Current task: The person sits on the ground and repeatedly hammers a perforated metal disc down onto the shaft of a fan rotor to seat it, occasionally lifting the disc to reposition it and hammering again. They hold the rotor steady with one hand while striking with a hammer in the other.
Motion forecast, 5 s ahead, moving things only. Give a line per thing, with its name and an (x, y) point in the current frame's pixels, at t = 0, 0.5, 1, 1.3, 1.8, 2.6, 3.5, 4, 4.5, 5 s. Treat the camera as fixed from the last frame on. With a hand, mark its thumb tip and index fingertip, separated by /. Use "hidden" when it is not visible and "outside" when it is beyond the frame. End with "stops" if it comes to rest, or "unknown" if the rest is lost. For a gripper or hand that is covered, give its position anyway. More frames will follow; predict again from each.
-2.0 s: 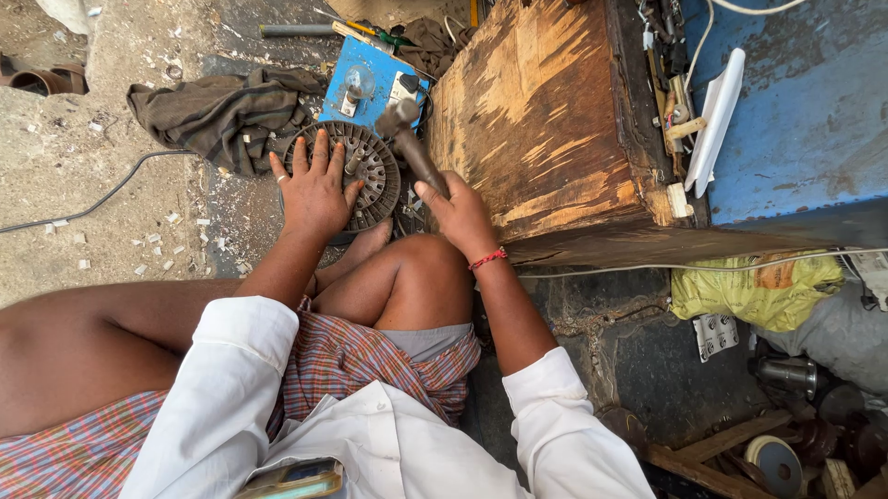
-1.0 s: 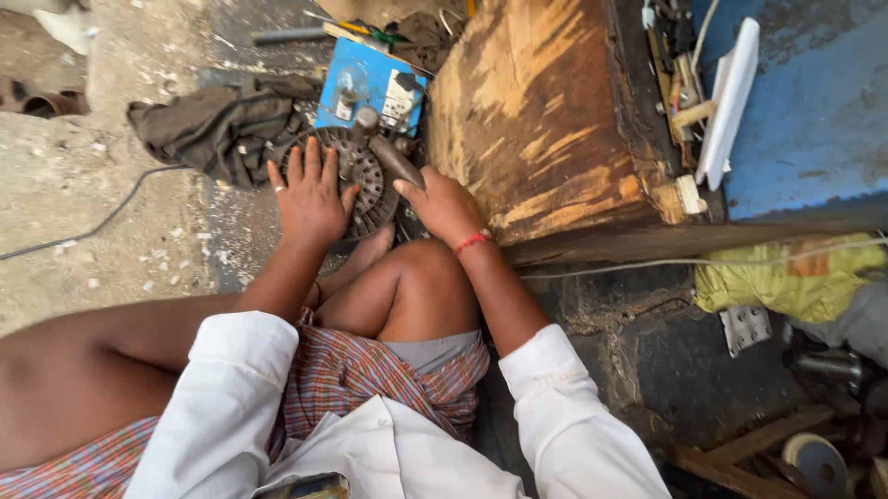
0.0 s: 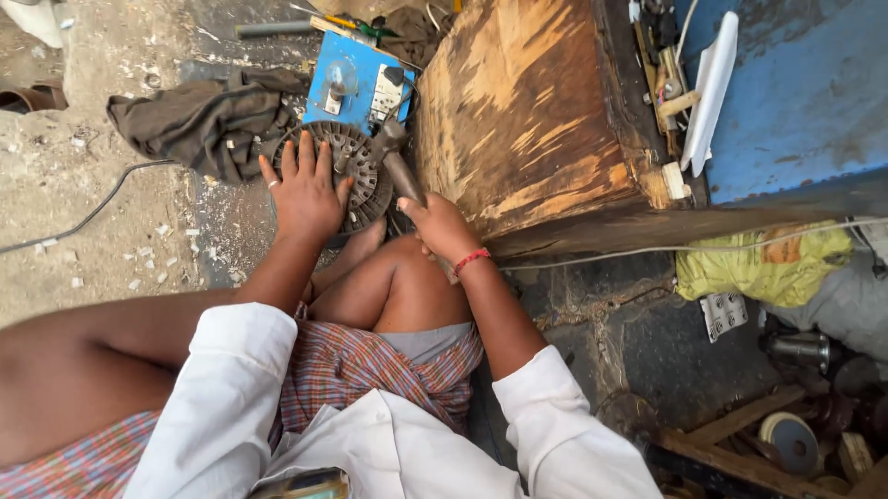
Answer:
wooden-handled hammer: (401, 173) (424, 197) (415, 174) (397, 163) (396, 166) (392, 109) (356, 104) (360, 99) stops
perforated metal disc with shaft: (343, 172) (335, 172) (334, 163) (327, 168) (330, 167) (346, 165) (336, 151) (337, 145) stops
left hand: (350, 179)/(325, 140) (347, 156)/(330, 151) (309, 129)/(331, 145) (303, 131)/(326, 148) (304, 130)/(326, 150) (337, 134)/(346, 153) (316, 131)/(317, 122) (342, 158)/(341, 140) stops
right hand: (402, 203)/(412, 218) (417, 219)/(418, 232) (411, 215)/(421, 219) (397, 202)/(407, 204) (395, 210)/(405, 205) (379, 158)/(387, 120) (356, 157)/(361, 120) (352, 150)/(354, 121) stops

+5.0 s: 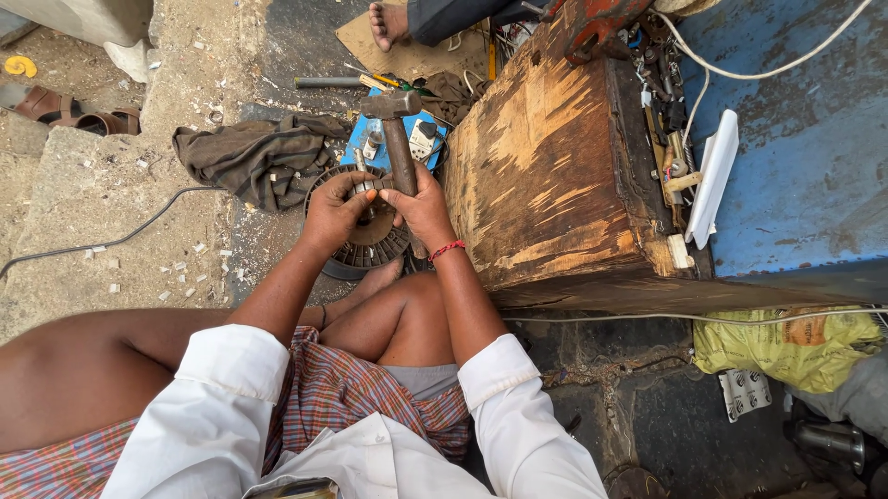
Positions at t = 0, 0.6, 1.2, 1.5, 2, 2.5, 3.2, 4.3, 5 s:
wooden-handled hammer: (400, 151) (399, 151) (403, 154) (403, 153) (404, 156) (405, 155) (419, 173) (399, 202) (417, 211)
perforated metal disc with shaft: (366, 186) (365, 186) (366, 185) (365, 185) (366, 185) (364, 186) (352, 209) (348, 219) (356, 208)
left hand: (373, 195)/(373, 181) (369, 197)/(372, 182) (370, 197)/(371, 180) (369, 193)/(370, 180) (369, 192)/(369, 181) (363, 197)/(353, 178) (361, 192)/(361, 170) (363, 191)/(351, 157) (359, 211)/(352, 201)
right hand: (382, 190)/(389, 167) (383, 191)/(391, 169) (387, 193)/(392, 166) (387, 192)/(391, 170) (386, 193)/(394, 173) (388, 192)/(392, 173) (391, 203)/(401, 188) (378, 229)/(388, 223) (414, 252)/(423, 233)

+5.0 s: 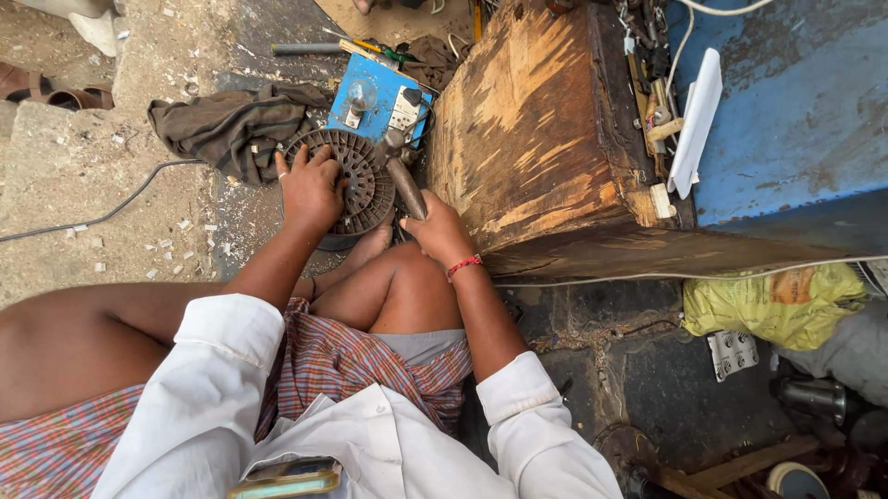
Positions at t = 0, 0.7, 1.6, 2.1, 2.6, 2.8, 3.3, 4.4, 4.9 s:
wooden-handled hammer: (404, 180) (411, 159) (395, 175) (408, 176) (416, 178) (417, 177) (392, 195) (424, 182) (397, 198)
left hand: (345, 182)/(337, 173) (346, 183)/(334, 153) (351, 182)/(340, 154) (351, 181)/(338, 155) (344, 176)/(340, 163) (344, 174)/(340, 163) (343, 179)/(338, 159) (357, 175)/(352, 161) (353, 176)/(347, 163)
right hand: (402, 222)/(411, 203) (396, 198)/(414, 194) (386, 207)/(407, 210) (392, 199)/(404, 204) (401, 204)/(410, 209) (403, 204)/(410, 207) (384, 229)/(401, 230) (399, 213)/(417, 218) (381, 224)/(400, 228)

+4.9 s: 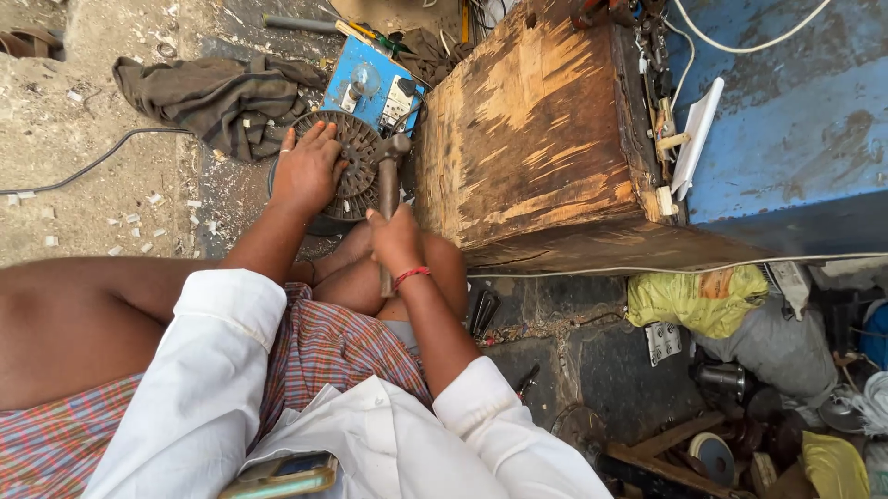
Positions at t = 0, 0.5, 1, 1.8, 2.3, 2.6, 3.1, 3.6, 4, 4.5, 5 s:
wooden-handled hammer: (388, 187) (389, 177) (422, 174) (409, 152) (381, 156) (408, 165) (412, 186) (410, 174) (403, 178) (384, 180) (393, 167)
perforated metal disc with shaft: (341, 164) (342, 163) (344, 164) (345, 165) (342, 163) (339, 163) (329, 165) (320, 170) (316, 170) stops
left hand: (344, 162)/(338, 148) (344, 160)/(338, 145) (345, 160)/(340, 144) (345, 162)/(340, 148) (344, 161)/(339, 147) (347, 162)/(334, 145) (336, 159)/(322, 134) (323, 158)/(319, 136) (318, 161)/(314, 141) stops
right hand: (371, 212)/(388, 217) (367, 195)/(378, 205) (391, 190)/(398, 202) (380, 178)/(399, 183) (368, 187)/(383, 193) (390, 191)/(396, 195) (396, 191)/(395, 201) (385, 185)/(385, 198) (384, 189)/(384, 199) (371, 189)/(371, 200) (377, 179)/(377, 186)

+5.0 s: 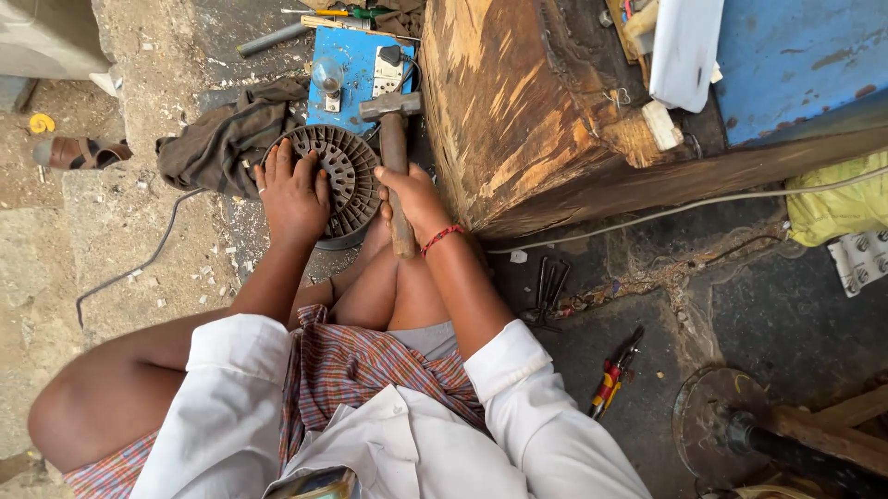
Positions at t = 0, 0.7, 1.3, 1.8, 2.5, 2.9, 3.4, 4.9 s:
wooden-handled hammer: (394, 150) (392, 154) (394, 155) (390, 156) (384, 161) (410, 143) (398, 146) (424, 152)
perforated metal disc with shaft: (320, 176) (304, 176) (303, 176) (298, 174) (337, 170) stops
left hand: (324, 170)/(311, 152) (337, 159)/(291, 149) (345, 155)/(284, 143) (345, 158)/(283, 143) (346, 169)/(329, 140) (347, 165)/(337, 141) (345, 162)/(336, 140) (347, 167)/(329, 149)
right hand: (378, 170)/(385, 175) (374, 171)/(381, 178) (375, 170)/(382, 176) (372, 175)/(378, 181) (396, 199)/(410, 186) (413, 189)/(429, 175) (398, 192)/(417, 179) (411, 172)/(409, 169)

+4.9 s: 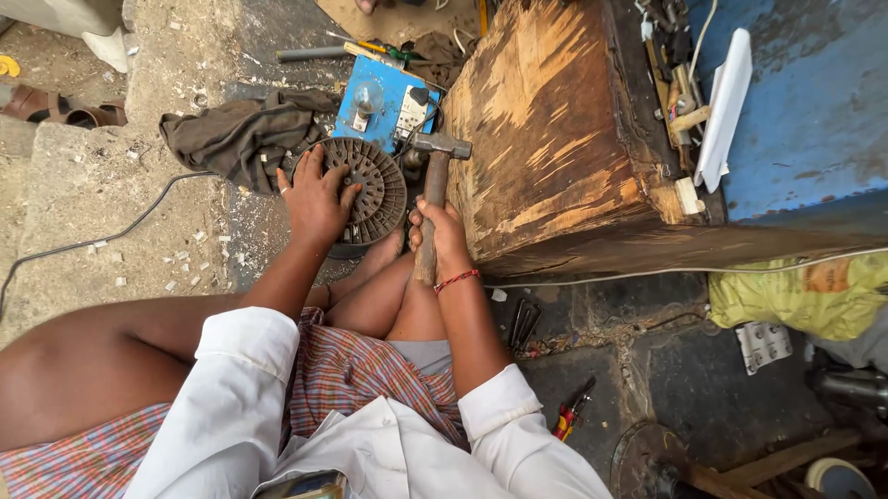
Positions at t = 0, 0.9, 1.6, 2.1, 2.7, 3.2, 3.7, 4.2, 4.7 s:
wooden-handled hammer: (436, 187) (423, 182) (413, 181) (386, 192) (364, 209) (393, 188) (391, 192) (398, 167) (393, 171)
perforated metal disc with shaft: (350, 187) (281, 203) (297, 237) (330, 267) (342, 291) (335, 251) (319, 237) (333, 188) (330, 187)
left hand: (358, 185)/(344, 165) (259, 195)/(267, 190) (267, 230)/(285, 220) (314, 249)/(337, 248) (316, 252)/(357, 267) (289, 241)/(316, 240) (306, 225)/(296, 221) (325, 179)/(298, 152) (318, 185)/(294, 152)
right hand: (421, 202)/(418, 199) (411, 198)/(408, 196) (402, 211)/(405, 201) (374, 246)/(379, 215) (364, 264)/(362, 219) (373, 227)/(381, 209) (365, 225)/(374, 217) (371, 188)/(383, 187) (368, 191)/(378, 187)

